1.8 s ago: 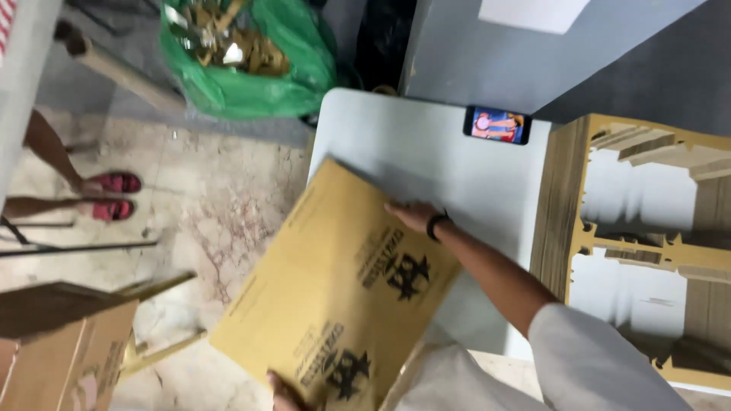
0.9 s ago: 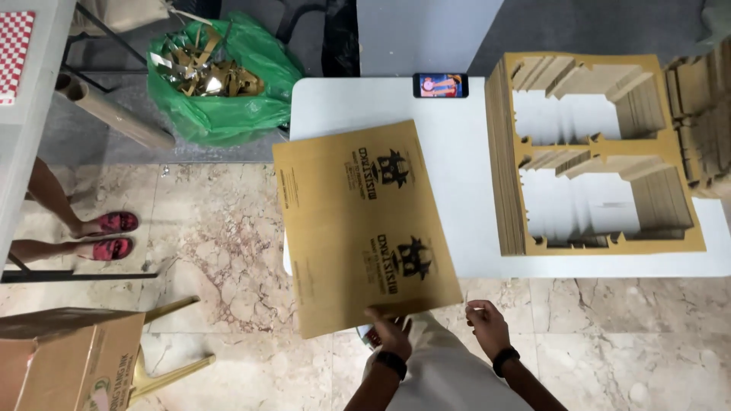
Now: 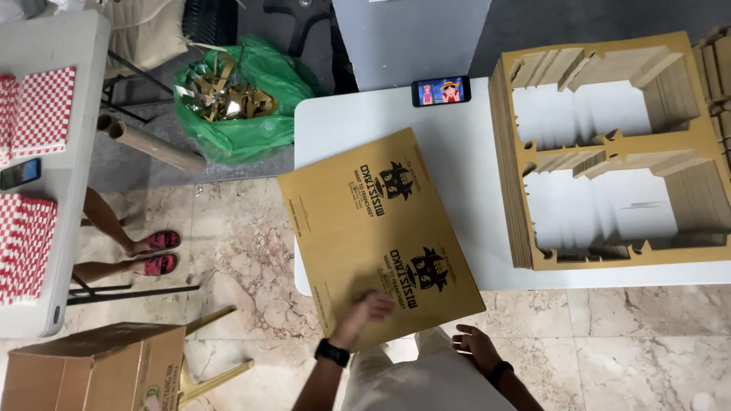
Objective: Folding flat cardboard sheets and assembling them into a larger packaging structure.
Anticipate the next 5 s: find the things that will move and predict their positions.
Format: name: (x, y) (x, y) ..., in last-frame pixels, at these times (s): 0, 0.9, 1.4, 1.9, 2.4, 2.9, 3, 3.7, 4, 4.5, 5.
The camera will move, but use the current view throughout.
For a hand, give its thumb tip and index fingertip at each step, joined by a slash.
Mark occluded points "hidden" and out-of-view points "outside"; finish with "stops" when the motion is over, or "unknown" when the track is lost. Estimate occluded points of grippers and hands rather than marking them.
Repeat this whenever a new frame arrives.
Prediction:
stack of printed brown cardboard sheets: (379, 240) (367, 225) (369, 242) (374, 219) (381, 212) (379, 205) stops
left hand: (379, 294)/(391, 299) (304, 170)/(301, 168) (278, 230)/(275, 237) (291, 282)/(295, 285) (302, 284)/(298, 290) (303, 279)/(298, 282) (303, 280)/(298, 282) (302, 277)/(298, 281) (296, 275)/(293, 277) stops
right hand: (462, 340)/(456, 327) (416, 309)/(409, 313) (456, 286)/(460, 297) (458, 200)/(469, 212) (460, 192)/(471, 200) (468, 189)/(477, 187) (464, 202)/(477, 200) (467, 261)/(481, 253) (466, 269)/(482, 262) (472, 260)/(484, 251) (469, 266)/(488, 260)

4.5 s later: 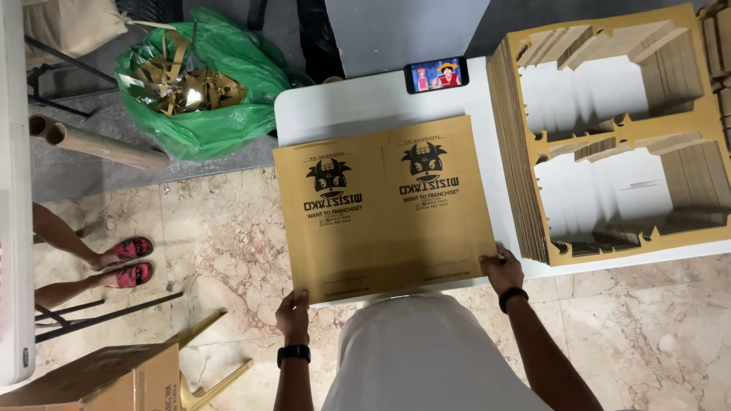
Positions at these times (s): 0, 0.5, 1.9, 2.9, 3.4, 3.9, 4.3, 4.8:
left hand: (306, 292)/(301, 289) (302, 292)/(296, 288) (298, 294)/(294, 293) (299, 287)/(291, 292) (299, 284)/(292, 287) (297, 281)/(296, 286) (291, 280)/(291, 283) (297, 280)/(294, 285)

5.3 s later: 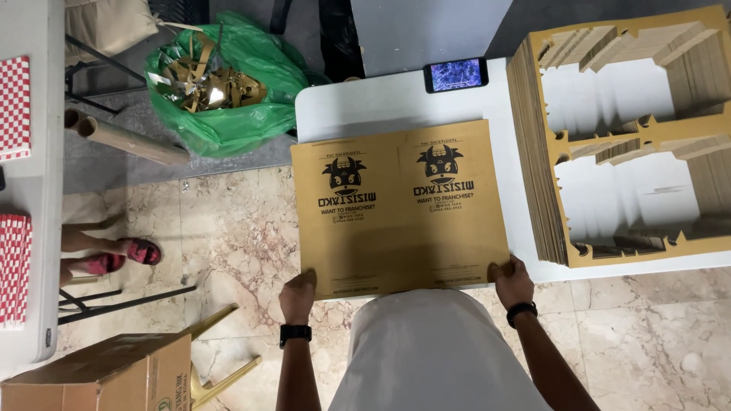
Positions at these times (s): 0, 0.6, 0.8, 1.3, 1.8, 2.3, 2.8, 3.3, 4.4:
left hand: (313, 273)/(312, 281) (311, 267)/(304, 274) (312, 266)/(306, 274) (312, 265)/(305, 275) (305, 273)/(307, 274) (312, 267)/(308, 276) (313, 264)/(309, 277) (308, 273)/(303, 268) (304, 264)/(306, 264)

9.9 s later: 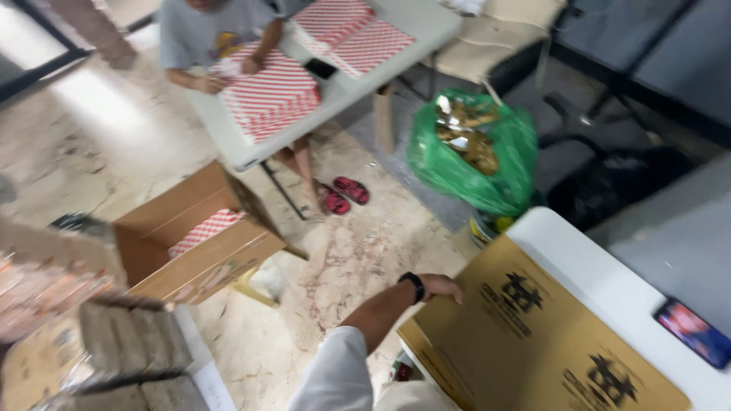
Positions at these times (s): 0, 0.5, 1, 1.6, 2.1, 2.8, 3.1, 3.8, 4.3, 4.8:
stack of printed brown cardboard sheets: (537, 354) (578, 373) (630, 397) stops
printed brown cardboard sheet: hidden (587, 370) (559, 386) (575, 370) (502, 348) (505, 350) (512, 337) (507, 337) (500, 321) (515, 328)
left hand: (463, 300)/(459, 294) (482, 308)/(490, 289) (462, 323)/(459, 305) (455, 311)/(446, 301) (438, 299)/(423, 287) outside outside outside outside outside

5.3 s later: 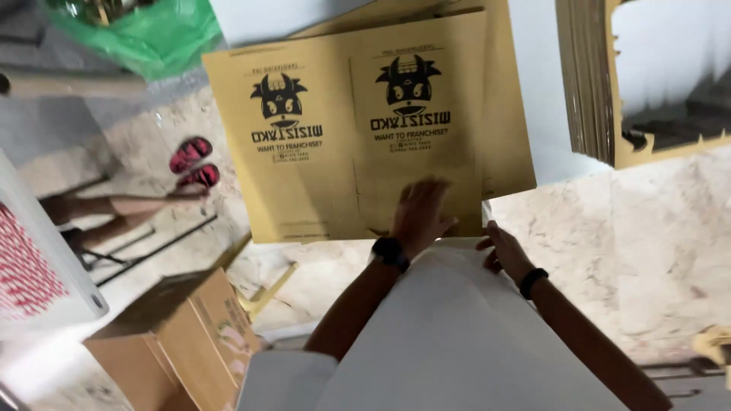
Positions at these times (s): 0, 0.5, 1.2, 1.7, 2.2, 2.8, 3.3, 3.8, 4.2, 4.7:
printed brown cardboard sheet: (352, 137) (376, 128) (375, 128) (359, 139) (352, 134) (355, 143) (356, 148) (355, 146) (356, 145) (359, 139)
left hand: (452, 224)/(450, 188) (463, 233)/(476, 158) (453, 219)/(476, 152) (452, 216)/(470, 154) (444, 199)/(467, 159) (458, 218)/(465, 153) (436, 159)/(416, 123) (462, 83)/(390, 59) (463, 76)/(393, 56) (467, 78)/(393, 55)
right hand: (492, 220)/(482, 237) (488, 219)/(462, 242) (485, 219)/(470, 243) (458, 214)/(459, 235) (451, 224)/(458, 239) (467, 125)/(494, 110) (452, 91)/(478, 89) (469, 78)/(483, 66) (471, 77)/(481, 79) (477, 75)/(482, 78)

